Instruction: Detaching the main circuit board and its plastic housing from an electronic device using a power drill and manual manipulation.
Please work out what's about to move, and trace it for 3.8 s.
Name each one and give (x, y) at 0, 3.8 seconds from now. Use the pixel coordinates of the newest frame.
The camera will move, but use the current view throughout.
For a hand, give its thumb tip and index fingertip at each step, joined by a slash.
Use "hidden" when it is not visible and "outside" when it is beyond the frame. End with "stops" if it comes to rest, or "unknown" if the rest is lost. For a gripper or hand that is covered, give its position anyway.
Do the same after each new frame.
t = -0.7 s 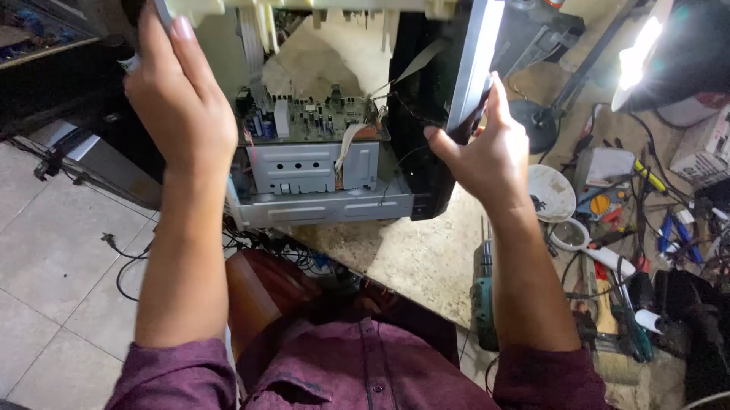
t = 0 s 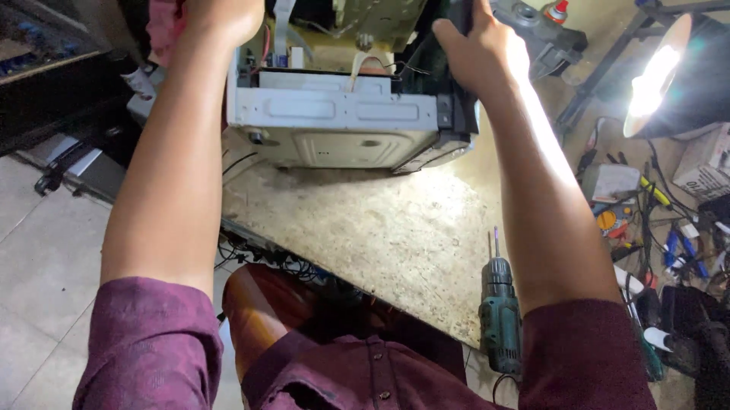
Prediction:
black plastic housing with green circuit board: (451, 80) (436, 122)
right hand: (442, 26)/(465, 17) (400, 163)/(458, 137)

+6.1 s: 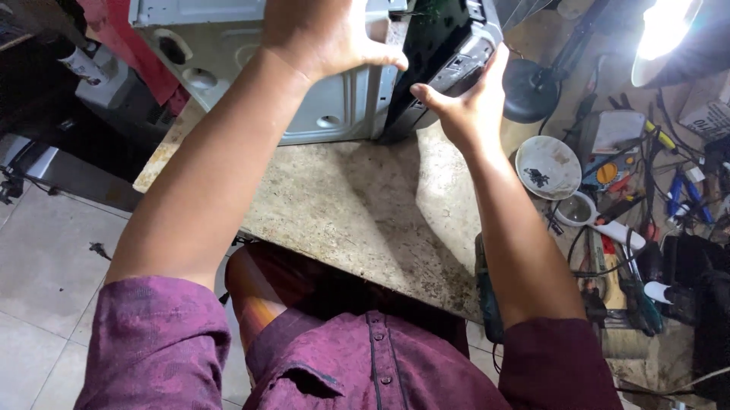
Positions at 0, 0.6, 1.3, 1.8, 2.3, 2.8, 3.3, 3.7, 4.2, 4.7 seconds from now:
gray metal device chassis: hidden (259, 67) (254, 55) (231, 68) (253, 83) (256, 78) (260, 52) (267, 34) (277, 64) (277, 64)
black plastic housing with green circuit board: (445, 63) (470, 62) (490, 87) (485, 108) (494, 123) (499, 134) (501, 135) (495, 128) (490, 142) (442, 157)
right hand: (418, 87)/(488, 39) (464, 79)/(528, 36) (482, 144)/(557, 109) (486, 197)/(573, 167) (508, 195)/(570, 170) (506, 208)/(570, 185) (514, 210)/(567, 193) (508, 215)/(560, 197) (507, 219)/(561, 207) (508, 231)/(488, 213)

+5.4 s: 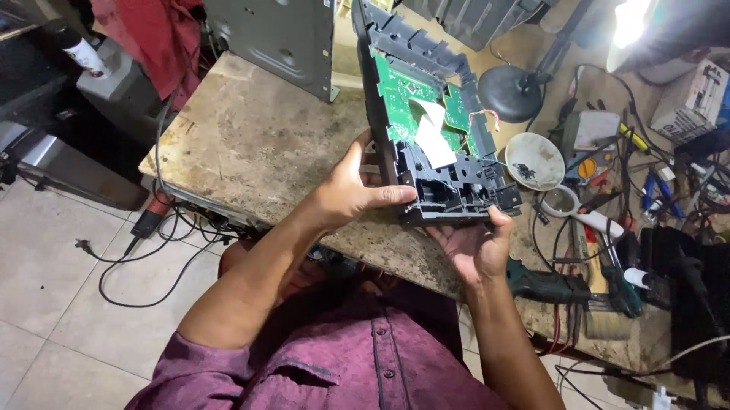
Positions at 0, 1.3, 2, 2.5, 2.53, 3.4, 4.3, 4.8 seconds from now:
black plastic housing with green circuit board: (433, 125) (420, 146) (407, 159) (405, 157) (405, 157) (405, 146) (377, 118) (345, 91)
left hand: (410, 195)/(370, 131) (323, 194)/(333, 157) (301, 217)/(319, 170) (314, 201)/(331, 157) (315, 197)/(331, 157) (310, 165)/(300, 157) (288, 176)/(286, 157) (262, 147)/(253, 117)
right hand: (494, 208)/(464, 194) (434, 240)/(451, 226) (425, 267)/(414, 259) (457, 283)/(460, 261) (460, 283)/(466, 258) (503, 222)/(492, 206) (459, 186)/(459, 169) (431, 146)/(432, 127)

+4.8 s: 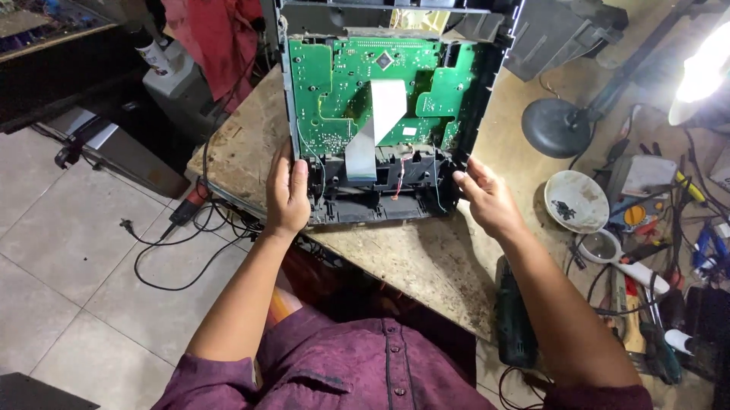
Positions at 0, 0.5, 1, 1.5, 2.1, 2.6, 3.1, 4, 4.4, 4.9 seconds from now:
black plastic housing with green circuit board: (386, 114) (382, 113) (378, 119) (373, 121) (371, 117) (370, 121) (377, 125) (380, 126) (376, 123) (372, 126)
teal power drill: (513, 319) (513, 319) (513, 319) (513, 319) (513, 323) (512, 324) (531, 330) (537, 321) (531, 275) (529, 239)
left hand: (299, 162)/(295, 133) (299, 164)/(295, 135) (302, 171)/(276, 134) (310, 212)/(268, 183) (315, 210)/(278, 183) (316, 210)/(277, 185) (324, 211)/(288, 190) (322, 208)/(292, 187) (322, 207)/(290, 193) (330, 200)/(287, 181)
right hand: (465, 175)/(469, 155) (466, 173)/(469, 152) (464, 199)/(477, 166) (523, 369)/(541, 301) (536, 353)/(534, 298) (534, 352)/(533, 297) (557, 362)/(556, 299) (513, 342)/(534, 331) (501, 292)/(500, 303) (486, 251)/(488, 256)

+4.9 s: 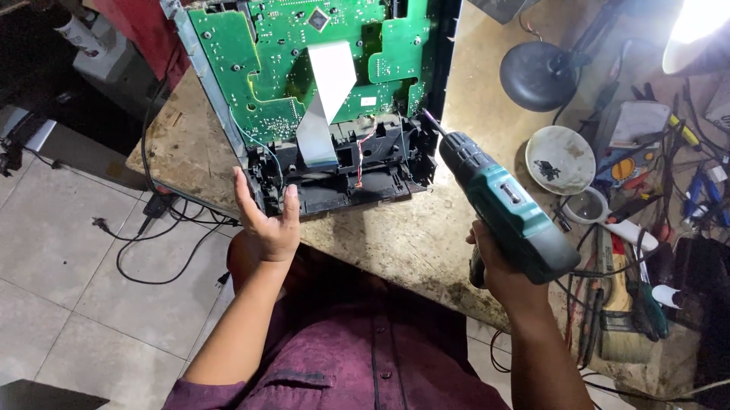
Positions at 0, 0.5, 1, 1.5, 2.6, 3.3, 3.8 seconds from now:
teal power drill: (511, 207) (515, 206) (509, 207) (512, 207) (513, 193) (547, 224) (610, 288)
left hand: (293, 185)/(239, 170) (293, 185)/(238, 170) (292, 185)/(238, 169) (293, 185)/(239, 170) (294, 188)/(243, 171) (294, 208)/(225, 192) (461, 204)/(458, 172)
right hand: (465, 225)/(467, 230) (467, 224)/(465, 233) (467, 220)/(463, 233) (470, 217)/(464, 233) (481, 208)/(470, 236) (502, 229)/(486, 252) (588, 301)/(563, 278)

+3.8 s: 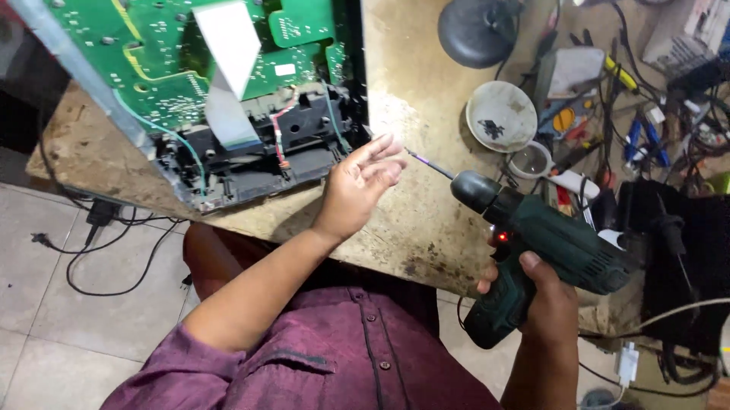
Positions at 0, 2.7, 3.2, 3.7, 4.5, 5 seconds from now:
black plastic housing with green circuit board: (228, 85) (228, 85) (228, 85) (228, 85) (247, 50) (223, 61)
teal power drill: (542, 239) (511, 220) (517, 227) (466, 202) (429, 114) (447, 109)
black desk lamp: (485, 28) outside outside outside outside outside
left hand: (396, 171)/(391, 138) (697, 31)/outside unknown
right hand: (526, 255)/(505, 235) (481, 254)/(489, 227) (489, 244)/(494, 241) (440, 237)/(437, 222) (395, 149)/(402, 144) (408, 135)/(412, 124)

